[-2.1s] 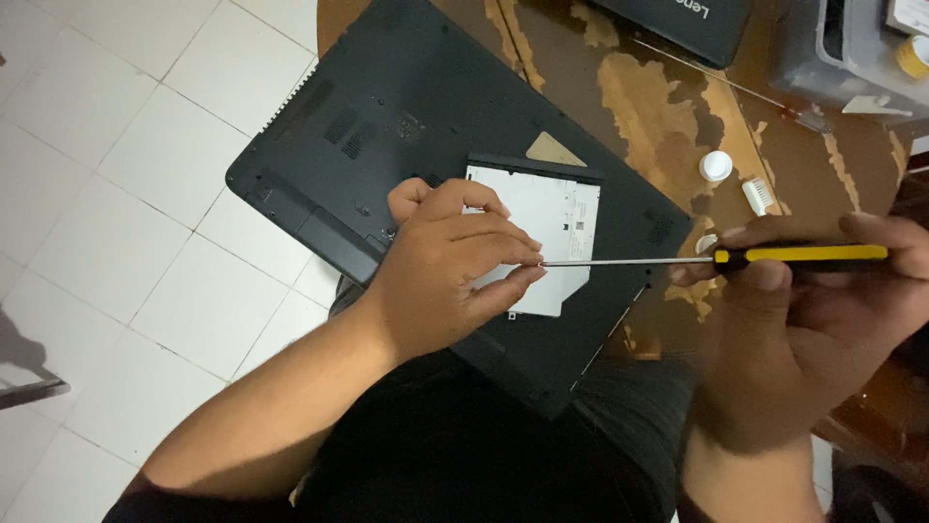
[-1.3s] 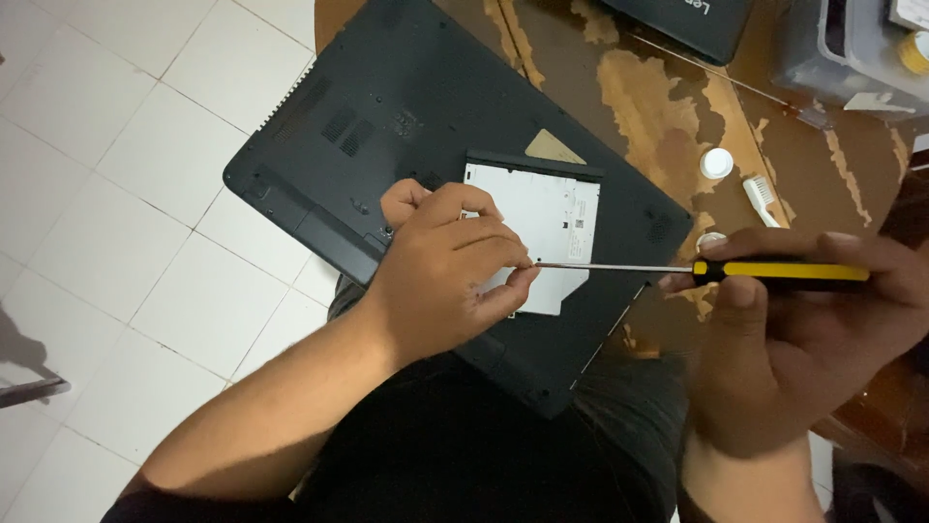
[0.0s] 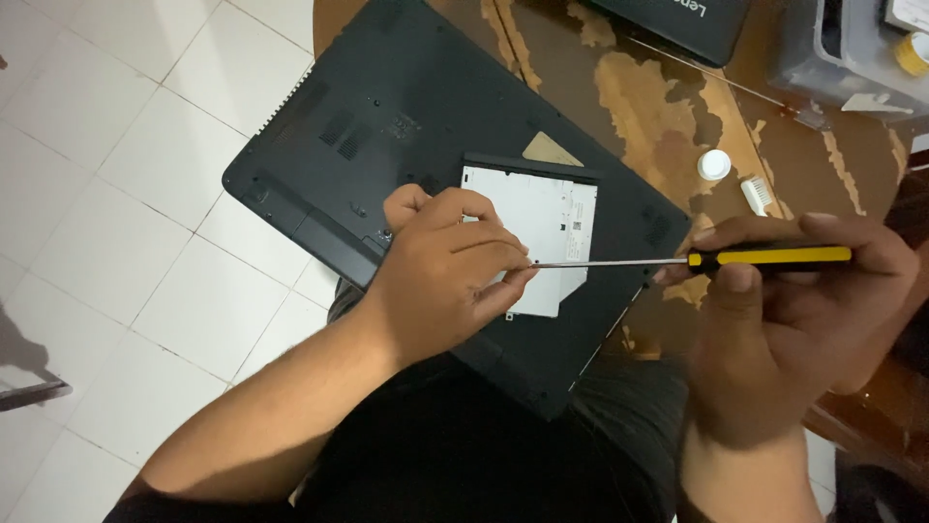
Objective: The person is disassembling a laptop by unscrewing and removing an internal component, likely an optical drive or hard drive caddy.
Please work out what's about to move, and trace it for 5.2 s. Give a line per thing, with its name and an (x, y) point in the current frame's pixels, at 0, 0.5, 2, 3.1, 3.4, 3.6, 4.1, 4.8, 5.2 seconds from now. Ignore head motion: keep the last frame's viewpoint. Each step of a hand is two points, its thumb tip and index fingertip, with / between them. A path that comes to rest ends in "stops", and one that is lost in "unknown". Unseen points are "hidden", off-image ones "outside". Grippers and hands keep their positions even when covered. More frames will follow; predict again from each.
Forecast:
yellow and black screwdriver: (697, 260) (717, 251) (649, 240) (664, 209) (665, 210) (687, 208) (686, 223) (815, 404) (776, 440)
tiny screw: (534, 266) (548, 259) (536, 263) (536, 261) (537, 262) (548, 257) (551, 283) (557, 332) (557, 330)
left hand: (530, 254)/(520, 274) (547, 291)/(536, 230) (546, 303)/(542, 228) (540, 300)/(538, 259) (539, 301)/(540, 256) (541, 294)/(544, 249) (552, 286)/(541, 274) (535, 340)/(538, 320) (523, 336)/(529, 318)
right hand: (739, 258)/(803, 240) (764, 243)/(837, 230) (674, 236)/(728, 201) (693, 188)/(727, 166) (696, 192)/(725, 164) (726, 193)/(752, 166) (721, 201)/(740, 174) (837, 375)/(838, 395) (800, 412)/(718, 406)

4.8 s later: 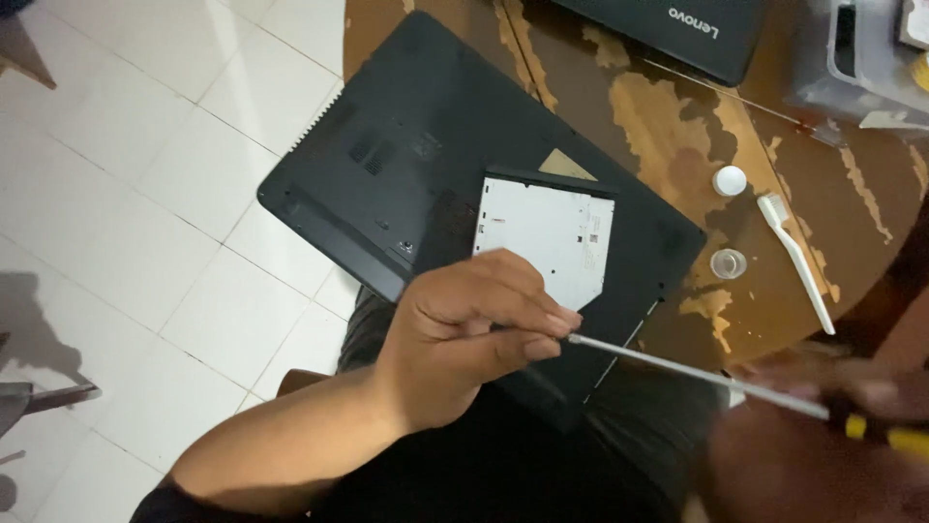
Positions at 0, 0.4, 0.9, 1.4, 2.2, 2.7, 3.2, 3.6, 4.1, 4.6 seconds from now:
yellow and black screwdriver: (835, 417) (797, 456) (792, 443) (746, 431) (654, 407) (663, 409) (667, 415) (771, 482) (734, 455) (757, 435)
left hand: (550, 341)/(554, 321) (539, 338)/(545, 320) (537, 332)/(547, 320) (561, 333)/(560, 325) (579, 360)/(601, 359) (573, 389)/(585, 378) (562, 421)/(571, 408) (506, 287)/(519, 288) (512, 301)/(522, 292) (526, 315)/(532, 306)
right hand: (856, 387)/(859, 409) (821, 428)/(737, 420) (810, 420)/(745, 443) (808, 452)/(799, 446) (602, 367)/(607, 355) (587, 395)/(590, 377) (612, 438)/(608, 377) (784, 459)/(719, 458) (747, 432)/(703, 453) (858, 465)/(787, 426)

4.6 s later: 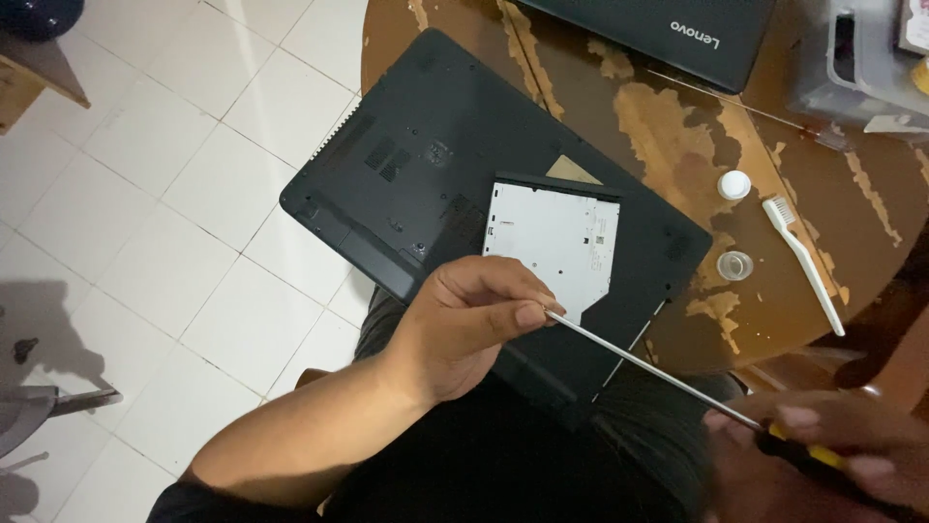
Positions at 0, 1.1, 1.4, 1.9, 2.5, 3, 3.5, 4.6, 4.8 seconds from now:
yellow and black screwdriver: (768, 433) (764, 427) (773, 420) (788, 411) (774, 412) (785, 409) (787, 402) (662, 256) (664, 259)
tiny screw: hidden (548, 307) (553, 305) (562, 306) (560, 301) (565, 306) (571, 311) (547, 267) (547, 267)
left hand: (537, 311)/(544, 302) (533, 310)/(545, 298) (541, 309)/(551, 293) (542, 306)/(555, 302) (545, 299)/(560, 301) (552, 295)/(570, 306) (556, 306)/(570, 304) (674, 520)/outside (542, 304)/(581, 282)
right hand: (869, 462)/(798, 423) (774, 502)/(842, 447) (840, 488)/(858, 447) (781, 432)/(815, 405) (728, 404)/(792, 395) (882, 445)/(841, 412) (928, 489)/(877, 425) (707, 246)/(704, 233) (708, 248)/(713, 236)

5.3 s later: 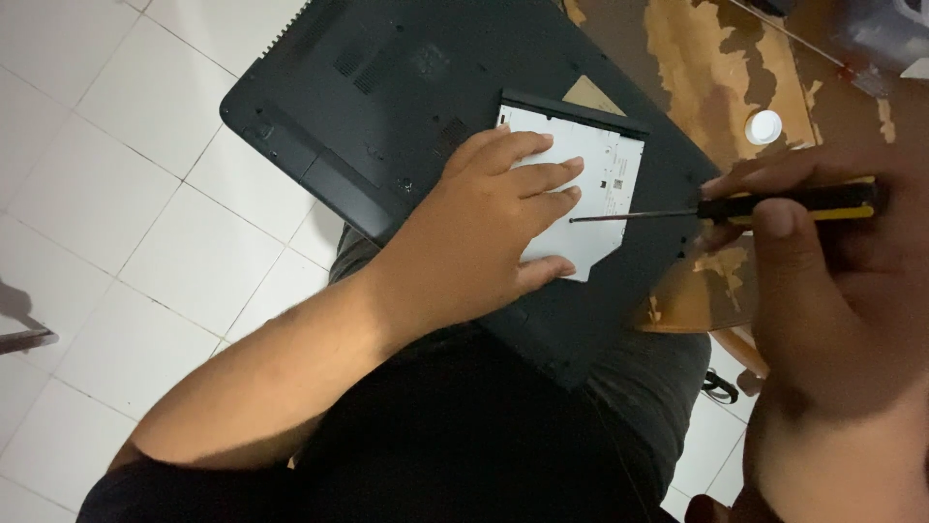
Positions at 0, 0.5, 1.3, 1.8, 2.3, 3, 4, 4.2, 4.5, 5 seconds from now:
yellow and black screwdriver: (707, 212) (703, 212) (702, 205) (733, 189) (745, 190) (674, 298) (692, 359) (714, 338) (734, 356) (781, 370)
tiny screw: (572, 221) (571, 222) (570, 223) (573, 223) (572, 221) (577, 221) (581, 231) (582, 232) (591, 242) (609, 271)
left hand: (566, 273)/(577, 203) (565, 272)/(577, 203) (565, 273)/(575, 202) (565, 273)/(577, 202) (566, 255)/(578, 211) (560, 252)/(569, 213) (566, 242)/(575, 223) (575, 246)/(577, 224) (588, 258)/(584, 251) (597, 276)/(608, 274)
right hand: (770, 195)/(770, 181) (767, 195)/(759, 175) (763, 181)/(767, 172) (810, 150)/(802, 156) (825, 157)/(807, 167) (700, 337)/(704, 324) (718, 385)/(719, 393) (754, 379)/(752, 367) (796, 412)/(792, 386) (882, 440)/(857, 403)

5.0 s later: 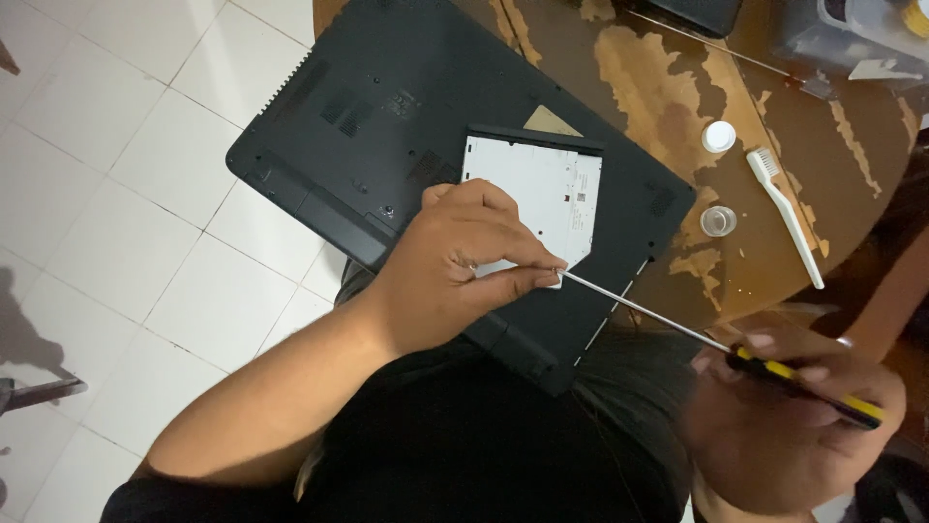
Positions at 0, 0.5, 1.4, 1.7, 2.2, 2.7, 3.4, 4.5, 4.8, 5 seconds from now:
yellow and black screwdriver: (734, 354) (739, 357) (752, 302) (722, 236) (714, 197) (682, 212) (671, 211) (746, 239) (740, 246) (736, 248)
tiny screw: (562, 272) (566, 265) (573, 255) (561, 232) (561, 228) (545, 232) (536, 236) (562, 246) (547, 259) (533, 267)
left hand: (551, 277)/(562, 275) (556, 276)/(559, 285) (558, 279)/(561, 214) (550, 278)/(553, 214) (556, 281)/(556, 207) (561, 280)/(558, 203) (563, 277)/(559, 204) (535, 279)/(539, 263) (537, 278)/(532, 268) (534, 274)/(523, 277)
right hand: (828, 411)/(807, 380) (851, 420)/(814, 375) (835, 335)/(831, 314) (810, 227)/(797, 227) (785, 175)/(766, 167) (740, 200)/(720, 178) (724, 188)/(709, 180) (822, 232)/(805, 224) (818, 240)/(803, 231) (811, 246)/(801, 238)

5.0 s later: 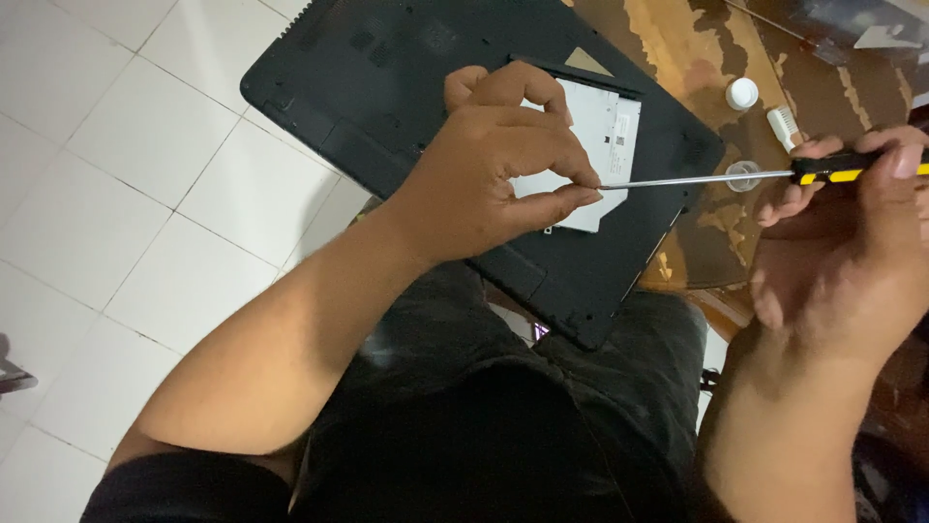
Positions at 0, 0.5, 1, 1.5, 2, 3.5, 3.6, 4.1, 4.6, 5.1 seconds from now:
yellow and black screwdriver: (801, 171) (829, 196) (825, 198) (820, 199) (809, 206) (811, 202) (811, 199) (814, 195) (815, 188) (762, 161)
tiny screw: (599, 187) (605, 176) (601, 175) (601, 176) hidden hidden hidden hidden (602, 169) (597, 166)
left hand: (599, 197)/(589, 198) (602, 173)/(596, 178) (599, 176)/(595, 174) (598, 173)/(594, 172) (602, 168)/(587, 178) (590, 158)/(581, 177) (590, 155)/(579, 178) (592, 157)/(578, 182) (600, 163)/(581, 174) (591, 224)/(582, 157)
right hand: (891, 156)/(871, 156) (911, 212)/(886, 180) (910, 218)/(889, 184) (913, 220)/(901, 187) (918, 227)/(895, 196) (920, 221)/(899, 189) (921, 219)/(901, 184) (917, 215)/(897, 181) (917, 200)/(898, 175) (851, 154)/(833, 137)

